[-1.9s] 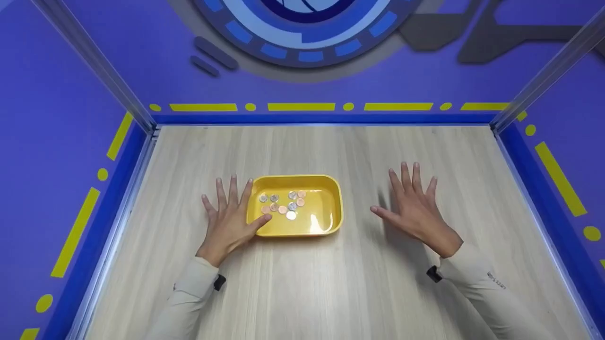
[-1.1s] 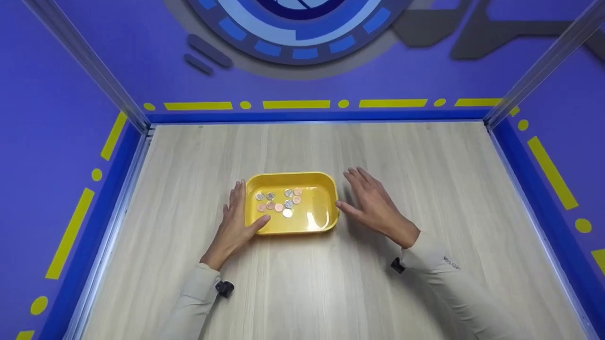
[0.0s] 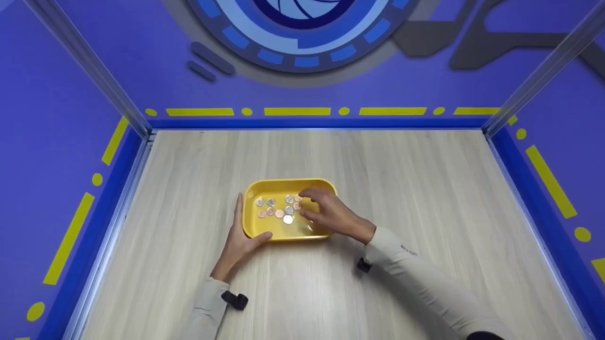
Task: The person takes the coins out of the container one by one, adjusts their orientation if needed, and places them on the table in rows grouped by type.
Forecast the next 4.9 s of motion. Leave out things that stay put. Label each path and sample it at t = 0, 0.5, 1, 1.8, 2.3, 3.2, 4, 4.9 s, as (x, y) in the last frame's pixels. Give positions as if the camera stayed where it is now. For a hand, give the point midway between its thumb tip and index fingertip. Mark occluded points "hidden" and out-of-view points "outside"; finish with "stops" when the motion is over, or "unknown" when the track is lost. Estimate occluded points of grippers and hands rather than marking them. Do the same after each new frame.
copper coin: (297, 207) (297, 207) (296, 207) (298, 206) (310, 200) (339, 196) (347, 203) (348, 200)
right hand: (303, 208) (302, 210) (303, 210) (302, 211) (312, 204) (344, 200) (350, 205) (350, 202)

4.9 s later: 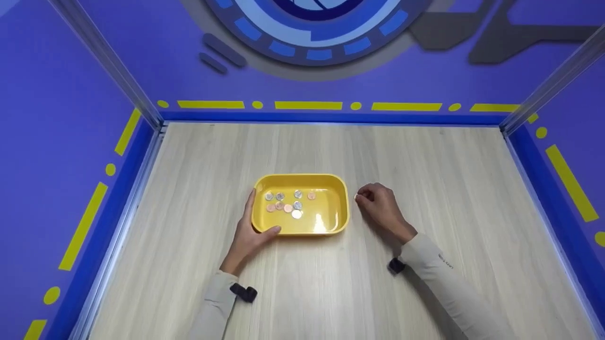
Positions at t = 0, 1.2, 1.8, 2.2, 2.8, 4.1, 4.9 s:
silver coin: (298, 205) (298, 205) (298, 205) (298, 205) (296, 205) (319, 203) (352, 200)
right hand: (360, 199) (332, 192) (312, 202) (304, 209) (299, 208) (322, 207) (356, 203)

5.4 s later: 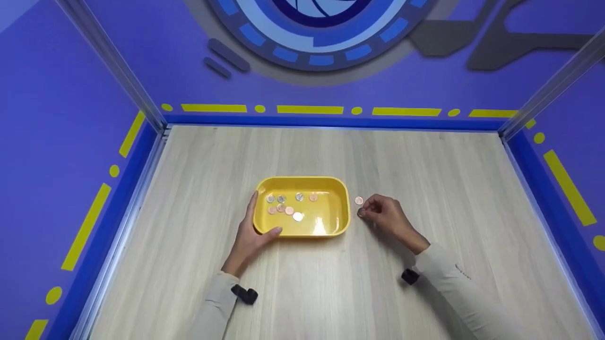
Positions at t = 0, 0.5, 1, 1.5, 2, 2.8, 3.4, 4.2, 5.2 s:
right hand: (364, 216) (363, 213) (363, 213) (361, 207) (348, 205) (326, 209) (314, 215) (307, 217) (301, 219)

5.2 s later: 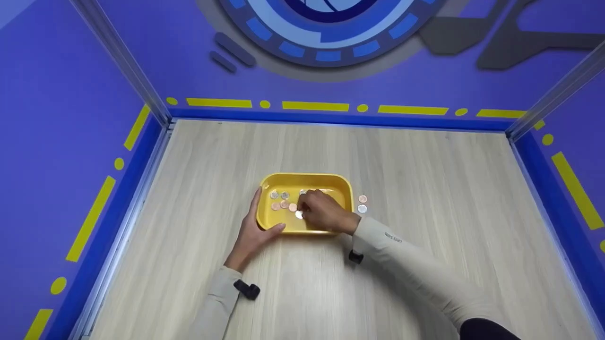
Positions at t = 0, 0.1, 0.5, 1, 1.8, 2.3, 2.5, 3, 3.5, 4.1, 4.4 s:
shiny silver coin: (300, 214) (299, 214) (299, 214) (307, 214) (342, 197) (363, 195) (370, 200) (370, 208) stops
right hand: (305, 216) (304, 215) (304, 217) (314, 213) (345, 201) (366, 199) (374, 204) (375, 211) (375, 213) (372, 204) (363, 196)

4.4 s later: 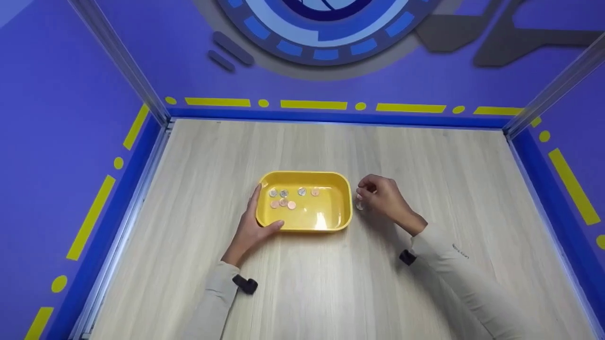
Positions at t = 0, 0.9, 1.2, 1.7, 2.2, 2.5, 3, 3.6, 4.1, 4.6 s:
copper coin: (315, 192) (315, 192) (315, 192) (312, 194) (308, 196) (309, 196) (309, 198) (307, 197) (328, 186) (356, 191)
right hand: (361, 194) (324, 194) (318, 195) (315, 200) (313, 200) (314, 201) (315, 203) (311, 201) (330, 191) (357, 194)

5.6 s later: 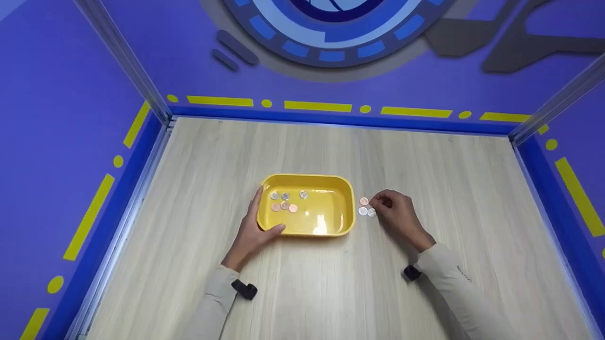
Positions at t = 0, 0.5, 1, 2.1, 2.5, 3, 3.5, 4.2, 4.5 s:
right hand: (374, 205) (375, 204) (374, 196) (328, 201) (317, 205) (310, 211) (306, 211) (296, 212) (297, 211)

